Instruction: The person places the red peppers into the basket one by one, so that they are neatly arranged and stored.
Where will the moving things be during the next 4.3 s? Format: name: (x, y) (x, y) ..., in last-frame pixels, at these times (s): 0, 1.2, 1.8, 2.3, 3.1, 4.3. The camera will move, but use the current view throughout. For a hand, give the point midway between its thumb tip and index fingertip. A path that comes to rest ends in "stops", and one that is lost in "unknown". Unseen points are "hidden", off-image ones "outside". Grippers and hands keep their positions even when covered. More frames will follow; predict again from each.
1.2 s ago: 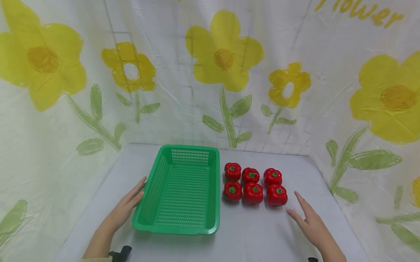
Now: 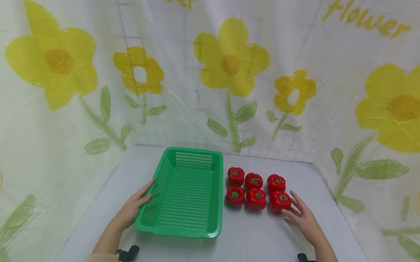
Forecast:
red bell pepper: (280, 202) (280, 204) (283, 202) (281, 196) (273, 186) (253, 175)
right hand: (284, 200) (280, 201) (281, 199) (280, 194) (272, 185) (252, 175)

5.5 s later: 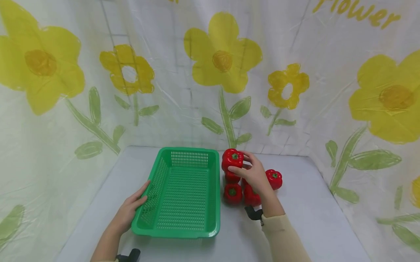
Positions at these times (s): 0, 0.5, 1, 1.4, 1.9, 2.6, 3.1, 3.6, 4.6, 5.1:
red bell pepper: (232, 160) (223, 155) (213, 152) (205, 152) (195, 153) (185, 155) (180, 160) (180, 165) (177, 166) (177, 167)
right hand: (232, 159) (223, 153) (212, 151) (203, 150) (194, 151) (183, 154) (177, 159) (177, 163) (176, 165) (177, 157)

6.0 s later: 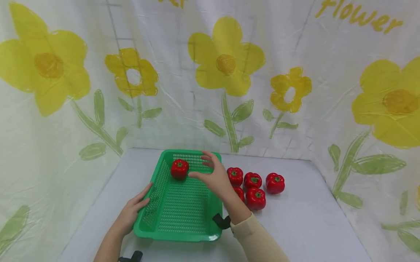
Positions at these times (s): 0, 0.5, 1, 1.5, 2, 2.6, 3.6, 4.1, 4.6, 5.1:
red bell pepper: (255, 199) (255, 199) (255, 199) (255, 199) (255, 199) (256, 197) (260, 190) (253, 183) (243, 173) (231, 165)
right hand: (194, 161) (213, 166) (238, 167) (255, 176) (257, 187) (254, 194) (260, 186) (252, 179) (241, 170) (229, 162)

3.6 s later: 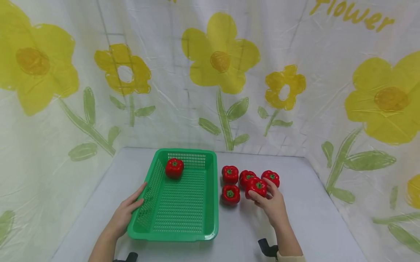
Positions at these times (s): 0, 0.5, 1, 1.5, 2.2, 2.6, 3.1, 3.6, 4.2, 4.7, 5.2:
red bell pepper: (256, 188) (250, 182) (239, 172) (227, 164) (207, 155) (201, 153) (195, 158) (193, 162) (192, 166) stops
right hand: (255, 184) (248, 177) (237, 169) (225, 161) (205, 150) (198, 148) (193, 154) (191, 160) (189, 164) (191, 159) (195, 153)

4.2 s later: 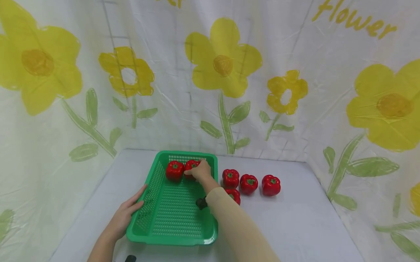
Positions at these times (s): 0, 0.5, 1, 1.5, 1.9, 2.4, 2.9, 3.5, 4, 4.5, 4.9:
red bell pepper: (234, 196) (234, 196) (234, 196) (234, 196) (234, 196) (234, 196) (228, 201) (230, 200) (232, 191) (224, 182) (211, 177)
right hand: (190, 167) (192, 162) (196, 156) (217, 162) (232, 177) (231, 193) (229, 197) (231, 196) (234, 187) (226, 178) (211, 171)

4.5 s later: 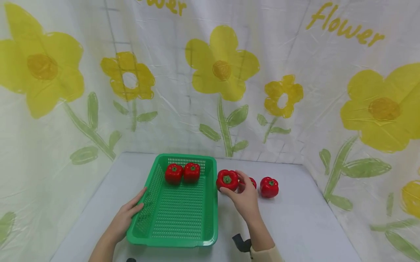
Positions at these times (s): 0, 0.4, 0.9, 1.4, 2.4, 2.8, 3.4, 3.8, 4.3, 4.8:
red bell pepper: (227, 180) (213, 175) (195, 171) (176, 174) (166, 188) stops
right hand: (226, 179) (210, 173) (191, 169) (174, 173) (163, 187) (164, 188) (166, 185) (171, 176) (186, 164) (218, 166)

